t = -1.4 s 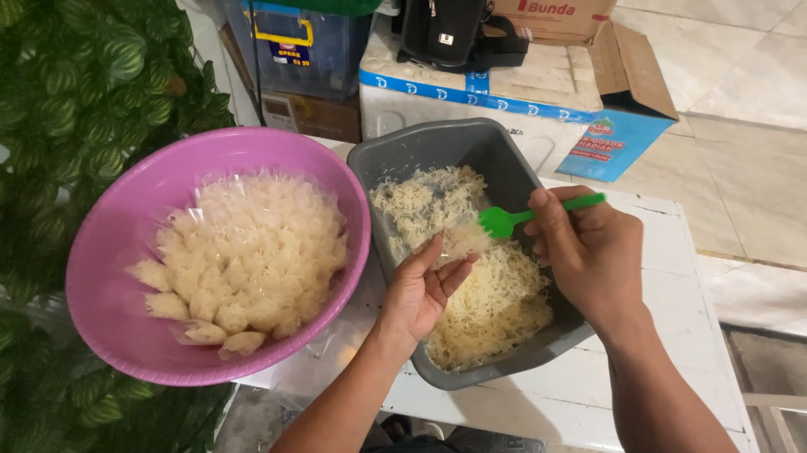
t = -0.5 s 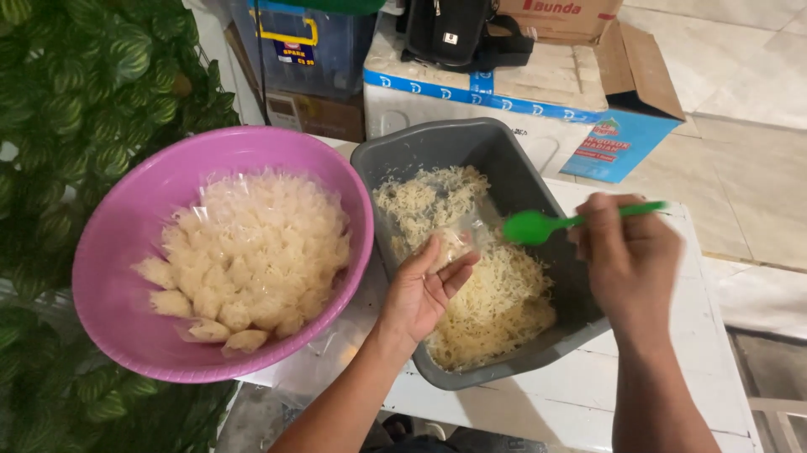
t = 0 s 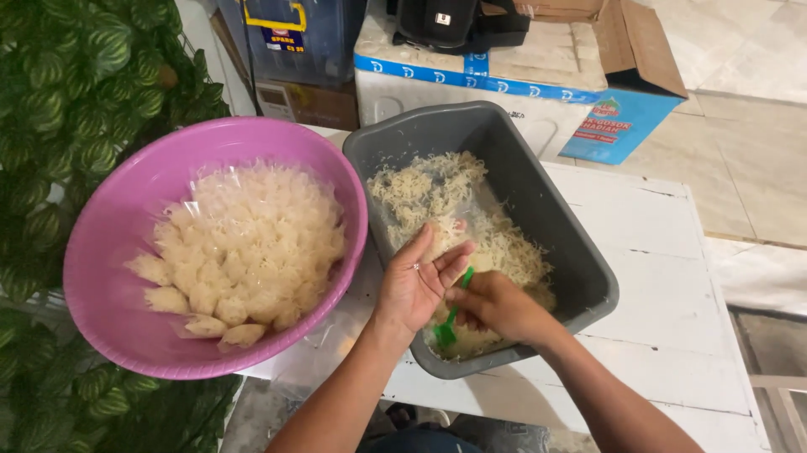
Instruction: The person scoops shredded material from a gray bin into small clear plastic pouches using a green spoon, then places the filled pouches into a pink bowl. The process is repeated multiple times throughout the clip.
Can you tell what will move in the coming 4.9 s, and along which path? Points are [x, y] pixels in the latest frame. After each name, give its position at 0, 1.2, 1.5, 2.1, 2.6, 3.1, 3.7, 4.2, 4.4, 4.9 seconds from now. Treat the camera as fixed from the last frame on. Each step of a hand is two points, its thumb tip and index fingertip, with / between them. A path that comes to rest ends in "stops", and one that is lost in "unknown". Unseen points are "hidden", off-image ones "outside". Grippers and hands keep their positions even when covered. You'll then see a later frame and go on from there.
green plastic spoon: [453, 312] [474, 303] [514, 264] [497, 213] [447, 296] [466, 301] [472, 298] [556, 201] [527, 186] [500, 208]
left hand: [430, 223]/[438, 237] [425, 225]/[437, 233] [425, 226]/[436, 232] [423, 224]/[442, 229] [415, 221]/[445, 221] [416, 223]/[440, 218] [416, 223]/[439, 222] [421, 229]/[431, 229] [422, 228]/[433, 228] [414, 225]/[425, 239]
right hand: [452, 290]/[459, 314] [479, 264]/[484, 284] [535, 225]/[529, 244] [523, 199]/[509, 209] [446, 292]/[449, 310] [474, 272]/[473, 290] [482, 259]/[484, 283] [592, 167]/[577, 188] [565, 151]/[548, 172] [523, 203]/[507, 210]

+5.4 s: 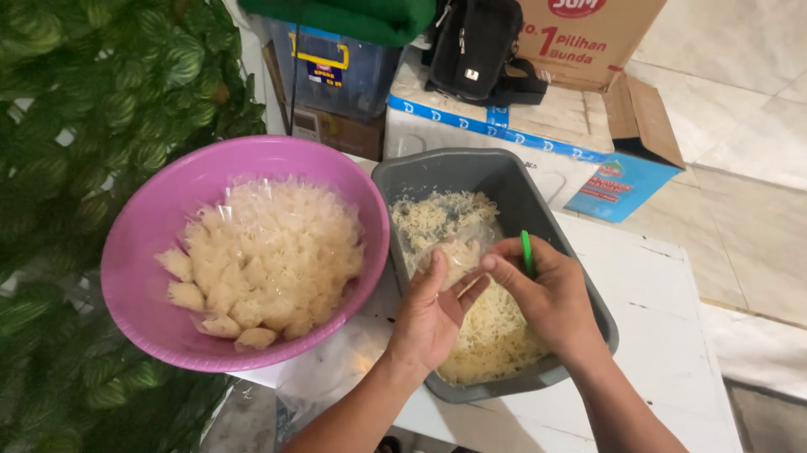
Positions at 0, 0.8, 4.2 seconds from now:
green plastic spoon: [527, 254] [557, 280] [538, 334]
small clear plastic pouch: [462, 257] [507, 297] [183, 284]
left hand: [438, 250]/[451, 251] [498, 278]/[509, 272] [185, 302]/[190, 299]
right hand: [483, 263]/[492, 253] [523, 292]/[519, 283] [530, 312]/[527, 320]

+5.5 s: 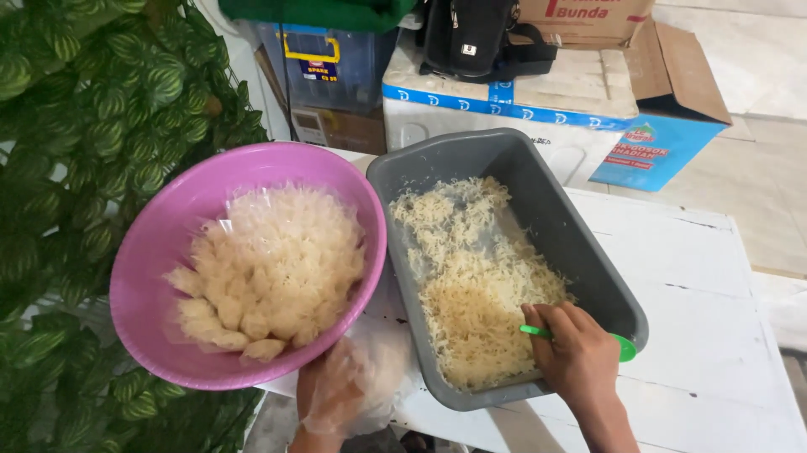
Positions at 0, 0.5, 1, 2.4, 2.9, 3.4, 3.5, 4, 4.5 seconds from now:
green plastic spoon: [574, 338] [576, 338] [516, 345] [525, 358] [493, 357] [530, 336] [548, 329] [528, 320] [518, 285]
small clear plastic pouch: hidden hidden [378, 375] [447, 301] [465, 314] [481, 312] [482, 308] [441, 306] [391, 271]
left hand: [322, 339]/[333, 339] [349, 365]/[333, 354] [403, 367]/[399, 368] [439, 323]/[426, 355] [443, 347]/[431, 358] [472, 348]/[466, 343] [475, 346]/[482, 327] [463, 306]/[479, 294] [414, 276]/[424, 262]
right hand: [529, 311]/[536, 319] [528, 312]/[535, 319] [496, 326]/[492, 304] [494, 331]/[496, 326] [470, 346]/[477, 354] [504, 334]/[496, 300] [509, 323]/[499, 298] [489, 315]/[475, 329] [505, 281]/[526, 305]

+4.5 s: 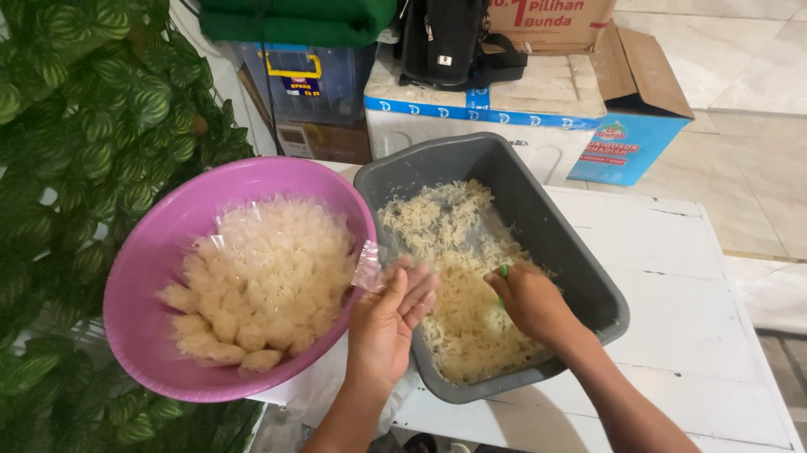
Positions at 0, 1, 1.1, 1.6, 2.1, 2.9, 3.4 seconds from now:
green plastic spoon: [503, 277] [462, 323] [464, 323] [486, 295] [468, 319] [507, 285] [523, 256]
small clear plastic pouch: [381, 269] [373, 271] [373, 271] [374, 269] [376, 268] [385, 264] [402, 265]
left hand: [402, 272]/[411, 258] [391, 271]/[398, 261] [390, 271]/[398, 262] [387, 265]/[396, 254] [387, 263]/[397, 253] [394, 253]/[411, 248] [411, 253]/[426, 249]
right hand: [490, 273]/[512, 295] [449, 324]/[458, 347] [454, 315]/[460, 339] [501, 267]/[492, 287] [455, 309]/[462, 335] [528, 254]/[515, 274] [556, 231]/[535, 245]

